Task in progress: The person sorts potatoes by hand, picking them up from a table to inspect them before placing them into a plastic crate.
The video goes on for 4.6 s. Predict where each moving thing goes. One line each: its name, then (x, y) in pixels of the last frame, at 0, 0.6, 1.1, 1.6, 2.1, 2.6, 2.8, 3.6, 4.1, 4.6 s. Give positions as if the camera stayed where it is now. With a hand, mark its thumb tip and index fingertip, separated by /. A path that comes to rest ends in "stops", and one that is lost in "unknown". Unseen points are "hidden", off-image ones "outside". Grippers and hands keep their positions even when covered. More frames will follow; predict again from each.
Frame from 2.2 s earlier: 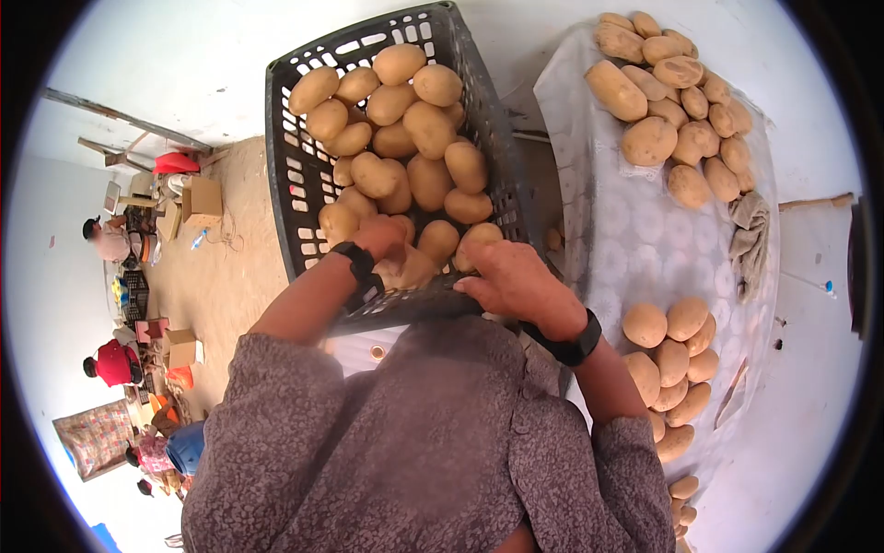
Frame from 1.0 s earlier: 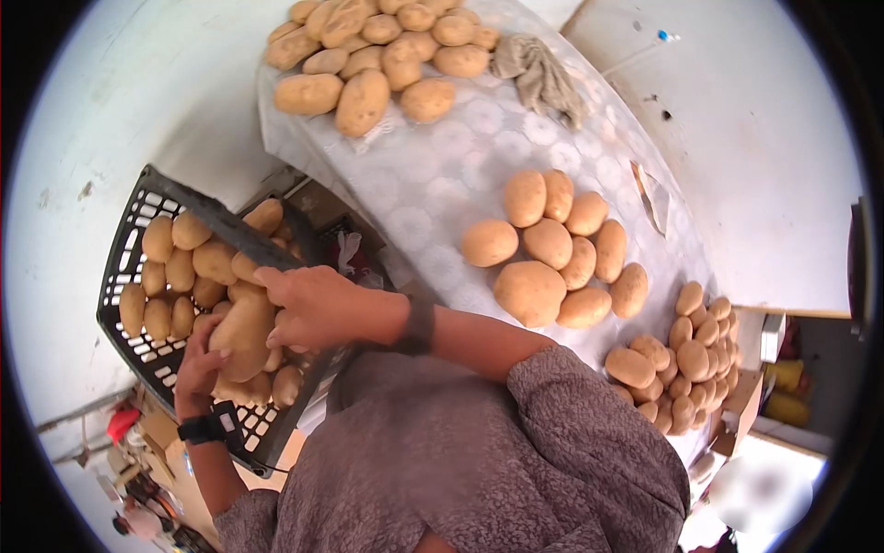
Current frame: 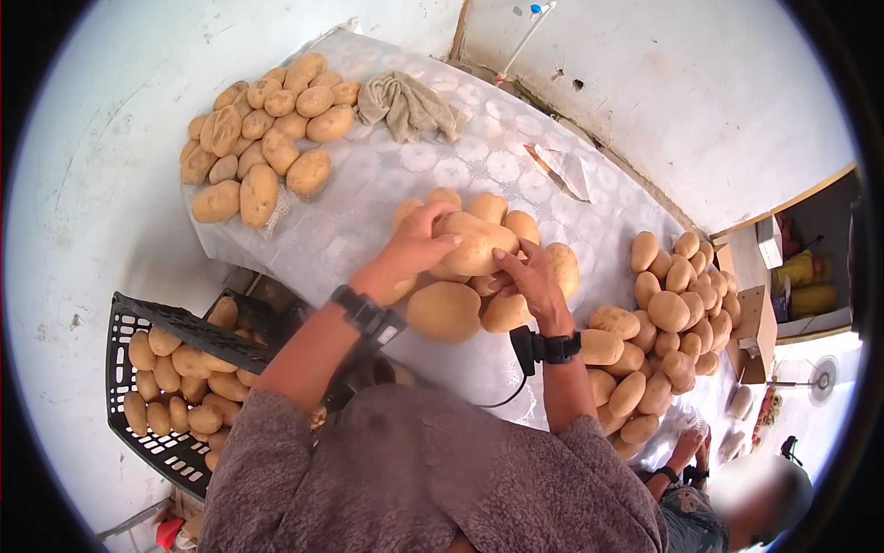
oval speckled potato: (203, 419) (203, 419) (203, 419) (203, 419) (195, 420) (195, 413) (173, 398) (463, 287) (509, 289) (497, 289)
left hand: (458, 239)/(454, 211) (448, 247)/(448, 217) (218, 319)/(214, 294) (191, 405)/(178, 398) (213, 408)/(203, 403) (188, 414)/(185, 402) (154, 414)/(158, 392) (451, 295)/(459, 255) (499, 315)/(499, 267) (462, 316)/(455, 275)
right hand: (495, 251)/(497, 244) (506, 251)/(525, 232) (337, 290)/(345, 251) (214, 416)/(200, 389) (223, 430)/(218, 410) (224, 412)/(222, 395) (216, 395)/(208, 357) (481, 277)/(478, 264) (527, 281)/(533, 270) (520, 269)/(529, 253)

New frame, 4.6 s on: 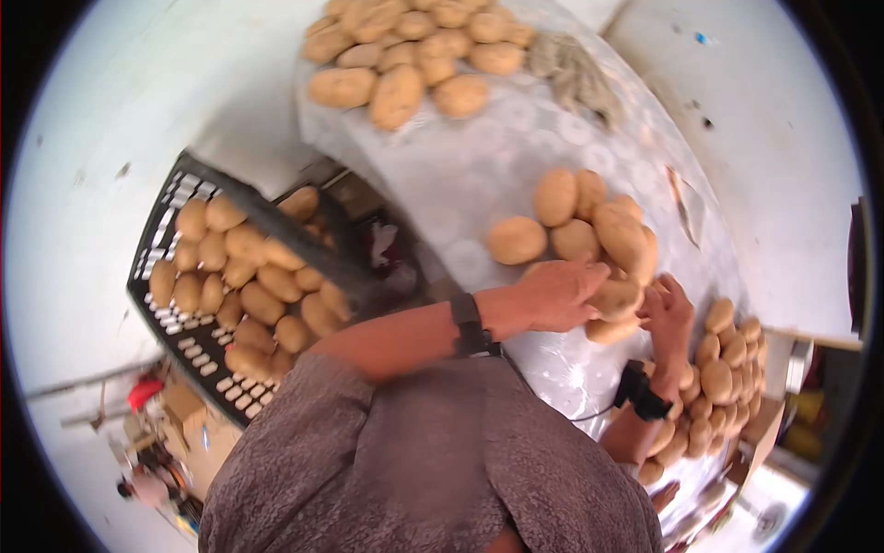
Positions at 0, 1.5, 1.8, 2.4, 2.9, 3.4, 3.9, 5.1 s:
plump oval potato: hidden (280, 240) (279, 252) (321, 203) (510, 186) (511, 189) (490, 196) (499, 197)
smooth oblong potato: (249, 361) (249, 361) (249, 361) (249, 361) (249, 361) (249, 361) (249, 361) (250, 339)
left hand: (587, 311)/(597, 269) (285, 241)/(267, 236) (284, 243)/(274, 238) (284, 223)/(300, 158) (509, 196)/(503, 163) (502, 199)/(493, 172) (481, 229)/(471, 198) (259, 366)/(245, 354)
right hand: (649, 289)/(656, 277) (286, 308)/(294, 289) (284, 307)/(285, 280) (345, 262)/(362, 186) (522, 217)/(534, 172) (508, 201)/(513, 169) (499, 203)/(506, 166) (302, 343)/(303, 320)

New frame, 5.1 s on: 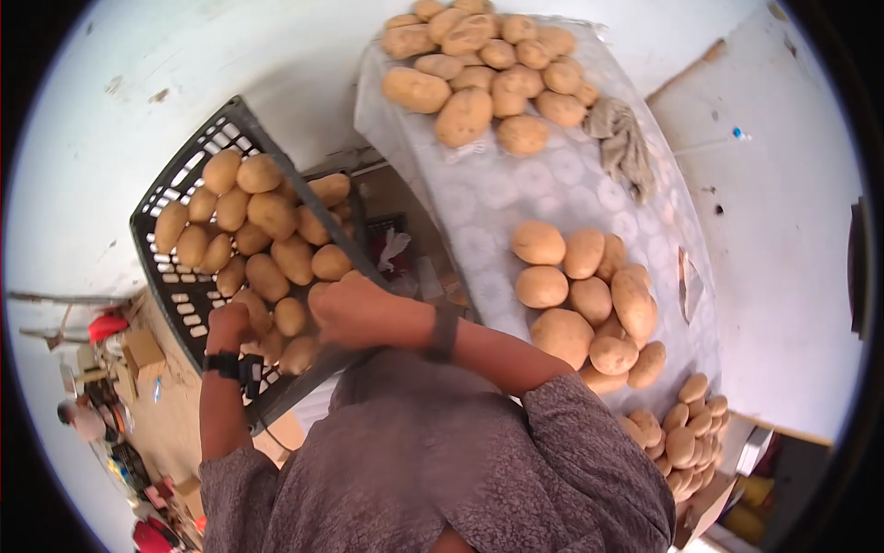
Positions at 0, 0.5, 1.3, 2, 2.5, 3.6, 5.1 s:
smooth oblong potato: (250, 311) (362, 257) (577, 282) (574, 266) hidden (580, 271) (580, 271)
smooth oval potato: (354, 295) (354, 295) (354, 295) (354, 295) (354, 295) (342, 292) (585, 317)
left hand: (253, 342)/(240, 326) (346, 275)/(348, 230) (567, 299)/(578, 264) (538, 287)/(540, 258) (266, 198)/(260, 188) (348, 298)/(340, 280) (568, 333)/(577, 289)
right hand: (325, 334)/(330, 311) (401, 315)/(390, 246) (589, 308)/(604, 278) (584, 279)/(601, 249) (399, 250)/(404, 196) (372, 297)/(379, 267) (595, 335)/(608, 308)

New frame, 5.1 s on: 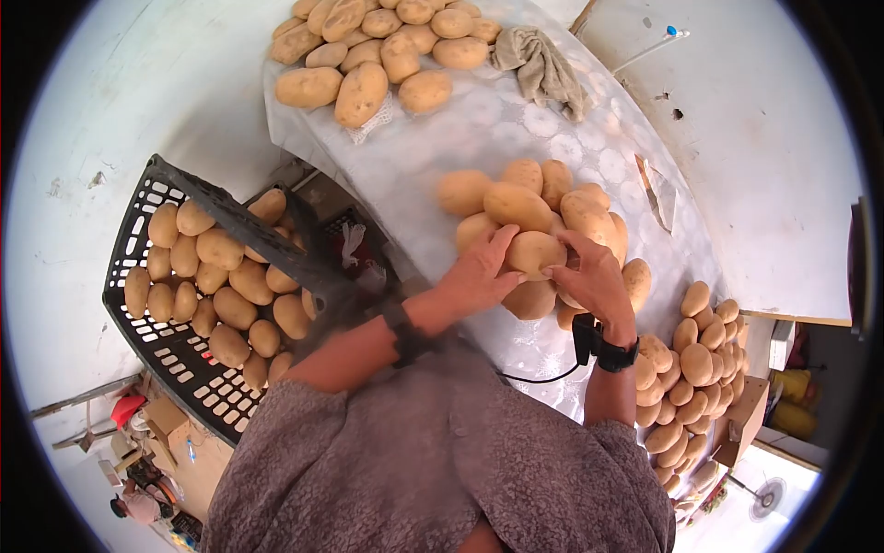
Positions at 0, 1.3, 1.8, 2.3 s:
smooth oval potato: (535, 254) (557, 251) stops
left hand: (519, 276)/(515, 226) (504, 291)/(490, 213) (499, 303)/(491, 212) (507, 312)/(509, 222)
right hand: (550, 270)/(558, 237) (581, 293)/(613, 258) (523, 338)/(556, 323) (564, 327)/(599, 318)

